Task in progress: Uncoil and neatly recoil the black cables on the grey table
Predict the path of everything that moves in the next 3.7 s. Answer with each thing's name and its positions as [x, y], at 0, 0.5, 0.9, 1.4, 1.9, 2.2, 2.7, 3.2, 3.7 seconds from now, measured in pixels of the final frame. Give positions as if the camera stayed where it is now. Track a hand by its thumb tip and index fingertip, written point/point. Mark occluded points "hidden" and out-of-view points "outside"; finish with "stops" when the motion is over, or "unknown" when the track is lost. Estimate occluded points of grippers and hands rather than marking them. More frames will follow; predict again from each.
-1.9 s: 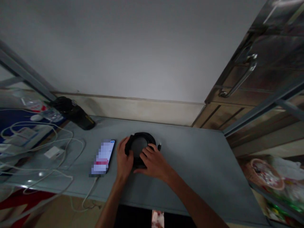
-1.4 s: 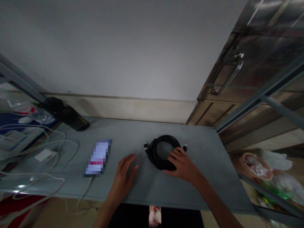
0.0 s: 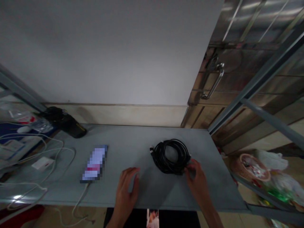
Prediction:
left hand: [138, 176]/[141, 170] [171, 173]/[171, 163] [164, 175]/[167, 165] [116, 179]/[117, 174] [118, 179]/[119, 177] stops
right hand: [185, 167]/[190, 160] [183, 167]/[188, 161] [186, 171]/[188, 165] [207, 184]/[209, 182] [207, 185]/[208, 184] [206, 185]/[208, 185] [206, 185]/[207, 184] [206, 185]/[207, 184] [184, 183]/[189, 175]

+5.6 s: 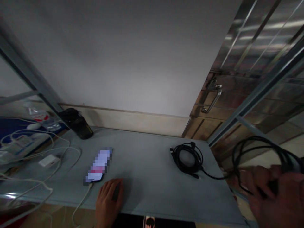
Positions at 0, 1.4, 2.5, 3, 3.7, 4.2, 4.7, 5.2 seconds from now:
black cable: [264, 163] [171, 197] [140, 202] [144, 199] [139, 179] [132, 162] [133, 166] [133, 166]
left hand: [122, 186]/[123, 181] [103, 190]/[108, 184] [129, 197]/[133, 202] [140, 196]/[136, 185] [144, 201]/[146, 189] [139, 176]/[140, 169] [134, 177]/[135, 171] [135, 179]/[135, 174]
right hand: [285, 171]/[272, 184] [266, 208]/[257, 216] unknown

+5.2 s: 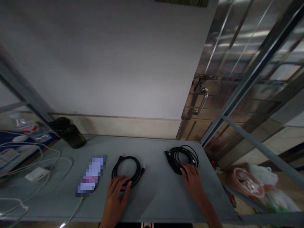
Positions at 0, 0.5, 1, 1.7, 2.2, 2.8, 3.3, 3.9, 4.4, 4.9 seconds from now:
black cable: [183, 158] [214, 153] [219, 168] [186, 187] [161, 201] [169, 194] [169, 194] [149, 203] [143, 201] [144, 205]
right hand: [182, 170]/[181, 167] [219, 154]/[212, 156] [226, 172]/[221, 177] unknown

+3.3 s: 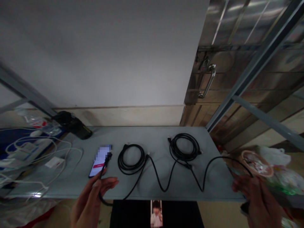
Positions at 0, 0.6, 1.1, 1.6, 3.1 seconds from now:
black cable: [171, 177] [152, 186] [145, 184] [147, 187] [131, 145]
left hand: [101, 181]/[104, 172] [145, 186]/[146, 176] [135, 186]/[142, 176] [135, 193]/[139, 187] [134, 163]/[135, 156]

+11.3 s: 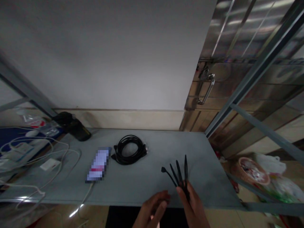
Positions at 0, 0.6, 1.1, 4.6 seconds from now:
black cable: [179, 177] [163, 187] [160, 185] hidden
left hand: [165, 203]/[168, 193] [138, 192]/[142, 186] [98, 187]/[105, 179] unknown
right hand: [178, 194]/[179, 183] [179, 193]/[172, 192] [232, 183]/[223, 185] unknown

